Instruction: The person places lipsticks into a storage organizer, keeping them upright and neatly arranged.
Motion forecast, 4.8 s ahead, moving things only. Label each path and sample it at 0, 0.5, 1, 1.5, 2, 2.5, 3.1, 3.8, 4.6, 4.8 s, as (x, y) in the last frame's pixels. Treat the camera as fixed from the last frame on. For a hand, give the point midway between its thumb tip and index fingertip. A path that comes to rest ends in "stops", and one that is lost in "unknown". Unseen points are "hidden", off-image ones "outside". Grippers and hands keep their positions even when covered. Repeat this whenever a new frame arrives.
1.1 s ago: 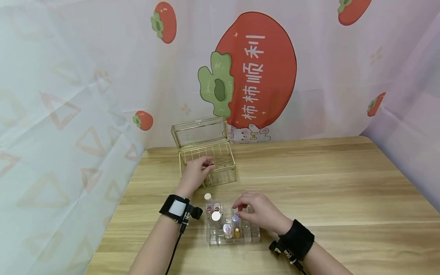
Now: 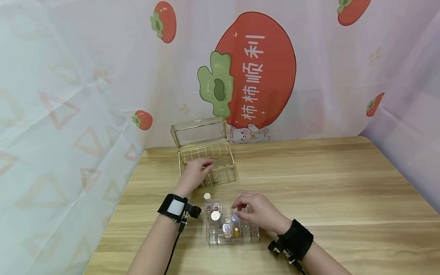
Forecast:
slim cream lipstick tube: (208, 200) (208, 200) (208, 200) (208, 200) (207, 200) (208, 187) (220, 177) (221, 176) (210, 153) (212, 156)
left hand: (210, 164) (200, 174) (201, 203) (193, 195) (182, 178) (184, 180) (208, 176) (221, 177) (205, 147) (208, 149)
right hand: (231, 213) (230, 211) (218, 201) (206, 199) (203, 203) (205, 189) (215, 177) (216, 174) (235, 218) (235, 221)

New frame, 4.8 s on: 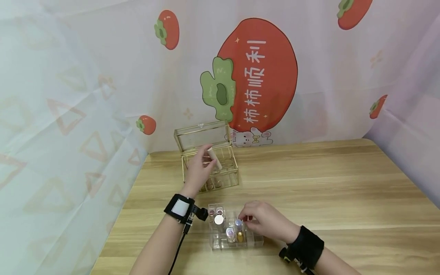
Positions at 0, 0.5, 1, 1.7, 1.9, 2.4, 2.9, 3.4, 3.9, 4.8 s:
slim cream lipstick tube: (215, 159) (218, 161) (221, 168) (225, 175) stops
slim purple lipstick tube: (239, 226) (239, 226) (239, 226) (239, 226) (239, 226) (238, 224) (238, 219) (236, 188) (232, 183) (221, 158)
left hand: (211, 153) (214, 156) (219, 164) (220, 167) (218, 169) (210, 191) (210, 202) (229, 191) (230, 184) (219, 157)
right hand: (239, 224) (238, 226) (238, 226) (238, 225) (238, 224) (234, 226) (234, 222) (233, 190) (232, 190) (236, 226)

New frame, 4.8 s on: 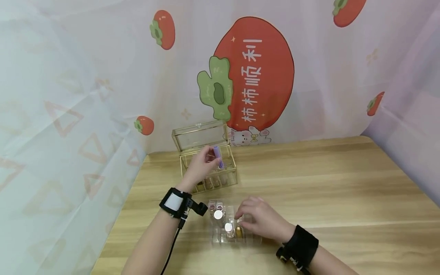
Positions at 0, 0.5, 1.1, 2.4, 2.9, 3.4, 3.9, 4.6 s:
slim purple lipstick tube: (219, 157) (222, 155) (226, 160) (229, 171) stops
gold bullet lipstick: (239, 231) (238, 234) (239, 233) (238, 232) (238, 231) (238, 230) (236, 224) (235, 188)
left hand: (217, 156) (219, 155) (225, 160) (228, 166) (228, 165) (227, 166) (216, 171) (233, 192)
right hand: (234, 225) (235, 237) (235, 237) (235, 236) (235, 235) (234, 234) (232, 221) (233, 187)

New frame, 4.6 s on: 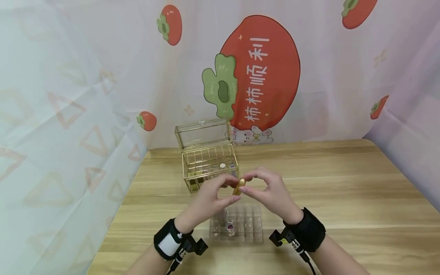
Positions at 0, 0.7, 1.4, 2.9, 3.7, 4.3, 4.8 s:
gold bullet lipstick: (239, 187) (230, 184) (195, 156) (190, 166) (191, 168) (192, 172) (192, 172)
left hand: (237, 191) (231, 186) (195, 156) (189, 163) (190, 165) (190, 167) (190, 163)
right hand: (237, 187) (233, 189) (234, 220) (236, 229) (233, 230) (227, 233) (227, 232)

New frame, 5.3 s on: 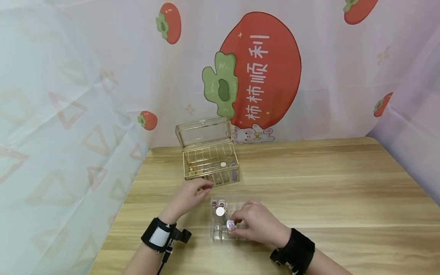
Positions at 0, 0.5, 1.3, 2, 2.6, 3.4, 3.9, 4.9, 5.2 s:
clear square rose-gold lipstick: (231, 226) (231, 227) (234, 205) (232, 195) (197, 155) (198, 163) (199, 167) stops
left hand: (209, 189) (215, 200) (212, 186) (230, 194) (199, 151) (197, 161) (198, 166) stops
right hand: (228, 231) (228, 233) (232, 205) (230, 196) (238, 217) (237, 221) (238, 222) (227, 221) (221, 222)

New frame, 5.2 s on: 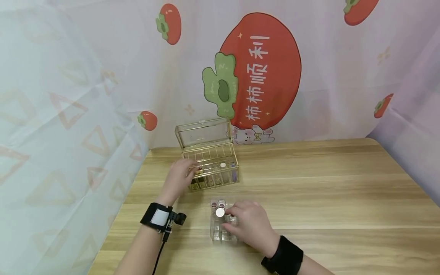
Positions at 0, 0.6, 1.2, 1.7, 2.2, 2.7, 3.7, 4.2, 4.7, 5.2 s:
round silver-capped lipstick: (221, 216) (221, 216) (220, 217) (221, 217) (220, 217) (220, 217) (220, 218) (220, 216) (221, 208) (228, 192)
left hand: (195, 168) (198, 180) (194, 179) (194, 179) (194, 179) (194, 179) (194, 178) (194, 178) (196, 178) (223, 194)
right hand: (220, 222) (219, 221) (218, 224) (217, 223) (216, 222) (217, 223) (214, 223) (213, 220) (214, 214) (221, 194)

